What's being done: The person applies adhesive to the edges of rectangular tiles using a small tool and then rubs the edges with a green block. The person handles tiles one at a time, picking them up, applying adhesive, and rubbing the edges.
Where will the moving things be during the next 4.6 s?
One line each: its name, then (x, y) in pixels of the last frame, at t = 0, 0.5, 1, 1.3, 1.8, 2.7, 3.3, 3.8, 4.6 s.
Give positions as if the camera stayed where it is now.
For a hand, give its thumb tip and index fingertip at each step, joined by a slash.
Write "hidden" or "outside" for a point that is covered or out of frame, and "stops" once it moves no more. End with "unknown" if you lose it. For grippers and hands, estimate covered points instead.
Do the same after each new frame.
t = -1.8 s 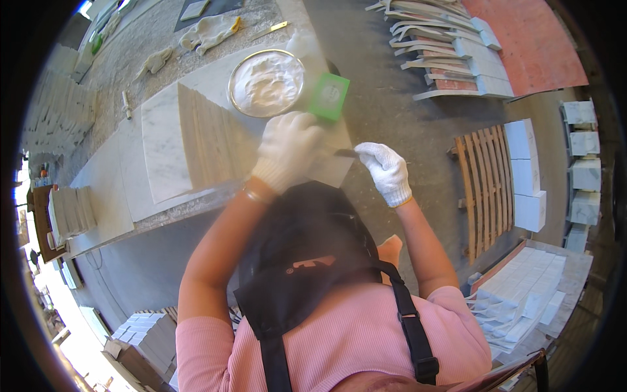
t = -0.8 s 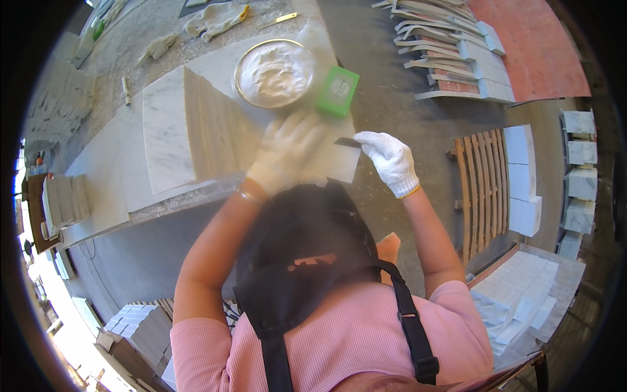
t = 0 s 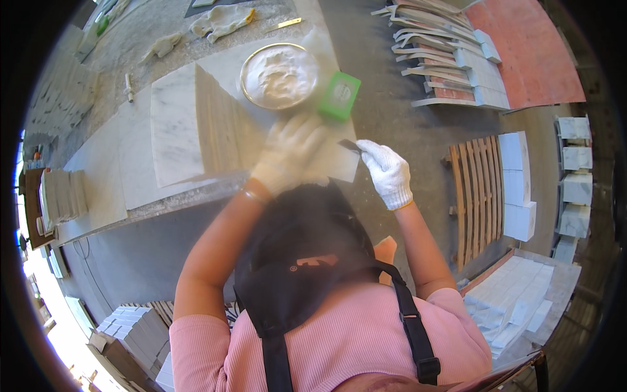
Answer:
small flat metal scraper blade: (350, 146) (348, 141) (349, 139) (350, 150) (345, 164) (351, 157) (374, 162) (358, 163) hidden
left hand: (322, 181)/(322, 128) (323, 179)/(321, 128) (322, 180)/(323, 128) (322, 180)/(322, 128) (323, 179)/(322, 127) (328, 178)/(325, 127) (330, 178)/(324, 126) (329, 175)/(324, 126) (330, 169)/(325, 125)
right hand: (365, 156)/(361, 144) (365, 155)/(361, 142) (366, 146)/(359, 135) (367, 153)/(359, 145) (363, 168)/(356, 157) (366, 165)/(366, 154) (382, 184)/(382, 175) (379, 170)/(383, 164) (311, 96)/(314, 85)

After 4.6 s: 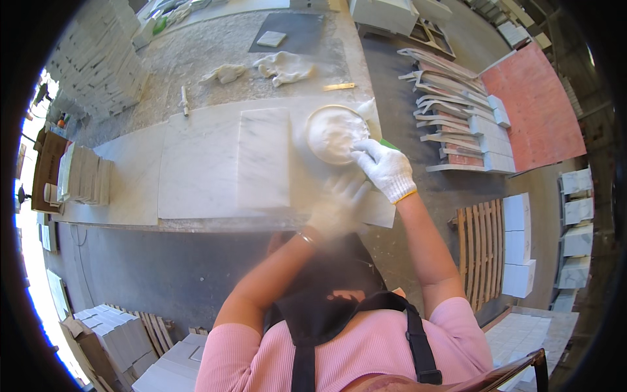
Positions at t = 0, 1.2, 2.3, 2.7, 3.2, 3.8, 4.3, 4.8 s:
green sanding block: (388, 146) (429, 208) (406, 204) (406, 200) (408, 199) (407, 214) (407, 198) (408, 187)
left hand: (363, 222)/(366, 184) (372, 196)/(371, 191) (371, 226)/(377, 193) stops
right hand: (359, 156)/(361, 147) (432, 216)/(432, 189) (400, 202)/(407, 180) (400, 201)/(408, 179) (402, 205)/(408, 183) (402, 215)/(410, 190) (400, 203)/(409, 181) (402, 192)/(407, 172)

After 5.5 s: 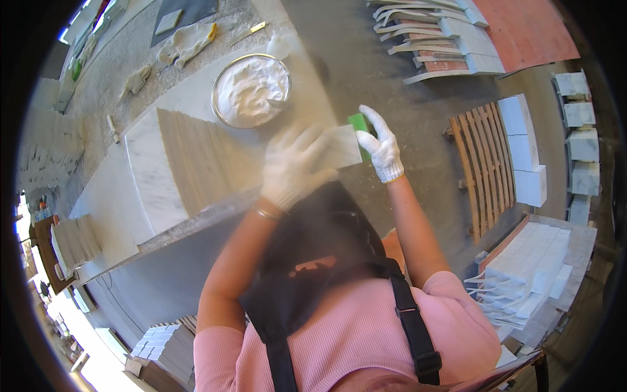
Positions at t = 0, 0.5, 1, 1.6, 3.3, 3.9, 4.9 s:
green sanding block: (361, 132) (377, 141) (369, 137) (370, 146) (386, 159) (369, 109) (291, 139)
white rectangular marble tile: (322, 151) (331, 148) (331, 147) (332, 148) (341, 157) (333, 152) (300, 199)
left hand: (332, 175)/(326, 135) (341, 173)/(325, 135) (339, 174)/(325, 137) (340, 170)/(326, 133) (356, 172)/(347, 135) (329, 175)/(339, 132) (316, 216)/(293, 175)
right hand: (362, 136)/(367, 108) (366, 149)/(391, 117) (359, 159)/(381, 125) (358, 159)/(382, 126) (392, 153)/(392, 131) (371, 101)/(371, 81) (322, 205)/(318, 162)

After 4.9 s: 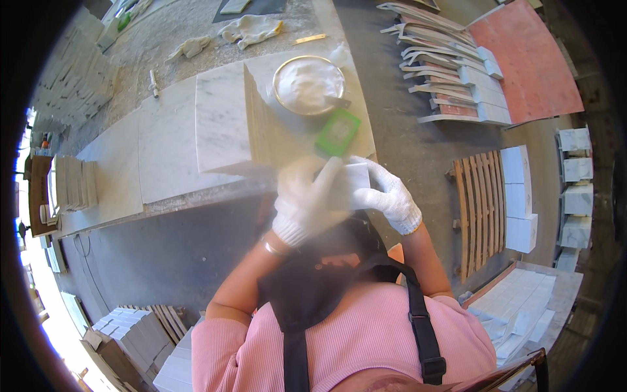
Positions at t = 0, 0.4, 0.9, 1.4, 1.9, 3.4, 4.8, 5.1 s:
white rectangular marble tile: (335, 186) (333, 180) (344, 190) (333, 187) (339, 195) (340, 204) (330, 179) (328, 179)
left hand: (343, 207)/(336, 161) (342, 206)/(330, 156) (351, 217)/(337, 165) (349, 221)/(335, 163) (352, 219)/(342, 168) (329, 217)/(328, 192) (315, 187)/(316, 181) (309, 188)/(313, 182)
right hand: (357, 192)/(354, 159) (379, 202)/(375, 171) (386, 179)/(369, 162) (379, 219)/(377, 174) (372, 199)/(379, 155) (368, 217)/(354, 195) (389, 155)/(384, 144) (356, 153)/(357, 130)

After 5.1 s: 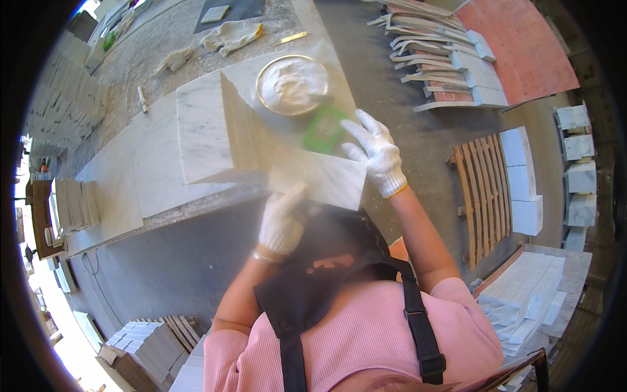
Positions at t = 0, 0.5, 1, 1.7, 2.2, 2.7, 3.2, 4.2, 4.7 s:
green sanding block: (326, 129) (321, 132) (336, 134) (357, 199) (357, 174) (356, 184) (354, 122) (323, 142) (323, 142)
white rectangular marble tile: (319, 178) (319, 181) (314, 174) (318, 176) (328, 180) (324, 180) (338, 190) (210, 197) (301, 197)
left hand: (300, 189)/(304, 182) (296, 187)/(297, 176) (303, 158)/(308, 149) (309, 160)/(310, 152) (319, 164)/(320, 155) (316, 168)/(318, 159) (339, 183)/(342, 165) (212, 194)/(204, 156) (323, 204)/(317, 179)
right hand: (348, 149)/(346, 125) (327, 150)/(326, 131) (337, 148)/(338, 139) (368, 206)/(366, 160) (364, 191)/(367, 146) (359, 206)/(363, 161) (356, 135)/(365, 106) (361, 187)/(355, 160) (286, 190)/(287, 117)

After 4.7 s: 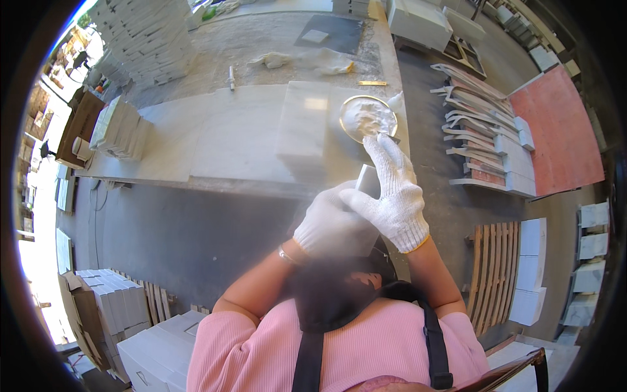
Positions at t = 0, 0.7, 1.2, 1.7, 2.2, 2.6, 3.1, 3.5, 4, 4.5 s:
white rectangular marble tile: (361, 201) (369, 218) (382, 213) (358, 210) (206, 161) (253, 146) hidden hidden hidden (243, 144)
left hand: (376, 211)/(374, 194) (376, 206)/(384, 198) (374, 195)/(381, 202) (333, 229)/(332, 207) (198, 184)/(199, 177) (246, 158)/(245, 155) (293, 138)/(291, 105) (340, 108)/(337, 78) (271, 161)/(262, 128) (278, 167)/(279, 140)
right hand: (350, 191)/(373, 136) (397, 180)/(395, 168) (415, 186)/(411, 175) (411, 193)/(404, 180) (408, 186)/(398, 172) (418, 188)/(411, 173) (407, 181)/(400, 165) (420, 188)/(414, 175) (357, 175)/(355, 153) (343, 144)/(332, 131)

